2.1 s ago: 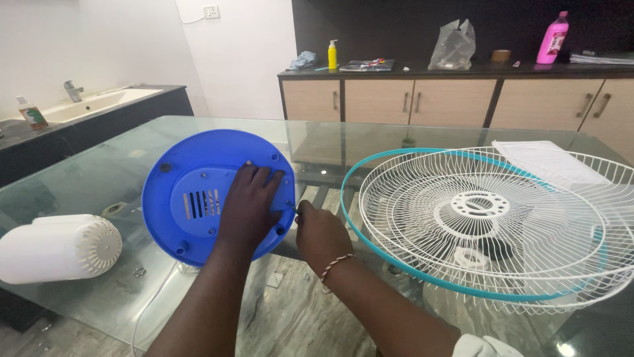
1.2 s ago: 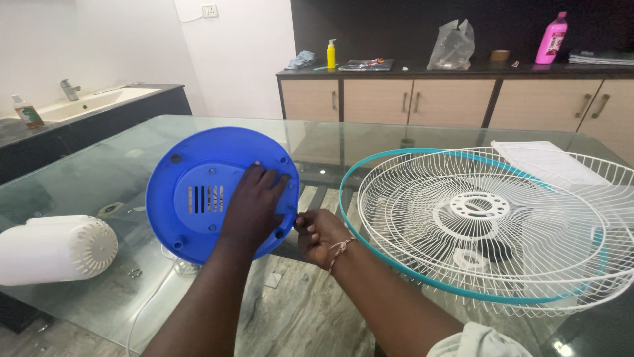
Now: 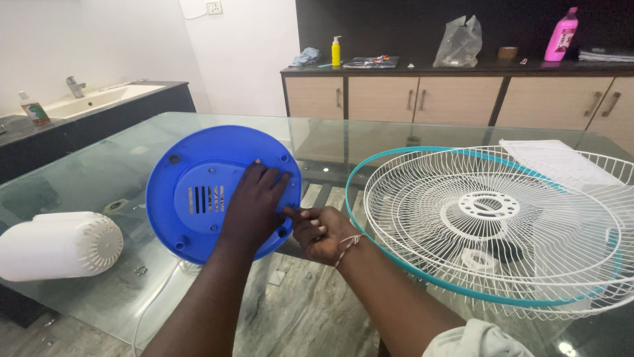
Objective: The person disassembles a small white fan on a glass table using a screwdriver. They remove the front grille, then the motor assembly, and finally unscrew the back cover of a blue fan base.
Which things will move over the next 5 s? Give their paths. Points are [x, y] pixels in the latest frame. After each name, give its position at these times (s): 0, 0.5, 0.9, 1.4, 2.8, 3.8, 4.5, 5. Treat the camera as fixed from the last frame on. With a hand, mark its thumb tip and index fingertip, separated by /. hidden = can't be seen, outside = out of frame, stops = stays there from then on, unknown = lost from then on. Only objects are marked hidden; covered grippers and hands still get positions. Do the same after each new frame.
green-handled screwdriver: [300, 211] [297, 216] [296, 216] [294, 216] [299, 229] [295, 213] stops
right hand: [300, 213]/[288, 209] [292, 217]/[294, 231] [302, 225]/[303, 230] [293, 214]/[285, 216] [297, 216]/[288, 216] [294, 213]/[294, 211] [299, 220]/[298, 217] [296, 216]/[291, 209]

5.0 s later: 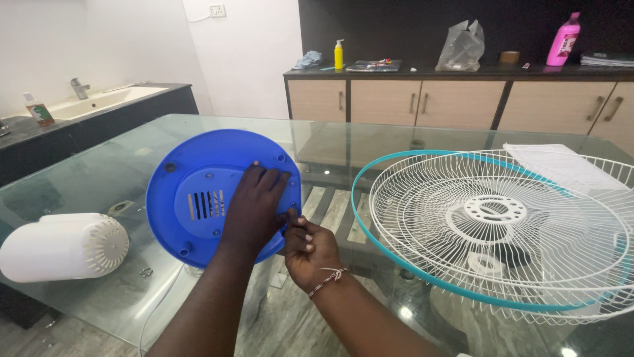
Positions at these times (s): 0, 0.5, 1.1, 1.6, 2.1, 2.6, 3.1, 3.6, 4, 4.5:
green-handled screwdriver: [297, 215] [298, 216] [297, 215] [295, 217] [296, 219] [294, 219] [293, 219] [295, 211] [292, 237] [293, 222]
right hand: [299, 220]/[294, 213] [301, 219]/[295, 213] [299, 224]/[291, 215] [295, 220]/[289, 224] [298, 223]/[295, 232] [295, 220]/[290, 218] [295, 221]/[289, 221] [303, 229]/[303, 225] [291, 231]/[283, 230] [293, 225]/[293, 224]

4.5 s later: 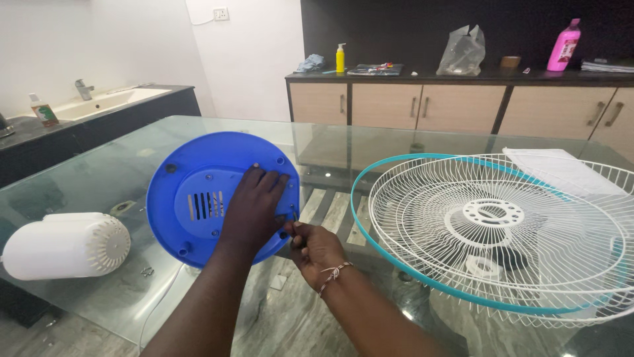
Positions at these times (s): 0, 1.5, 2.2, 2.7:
right hand: [295, 226]/[294, 225] [292, 225]/[295, 223] [292, 231]/[291, 243] [298, 226]/[292, 225]

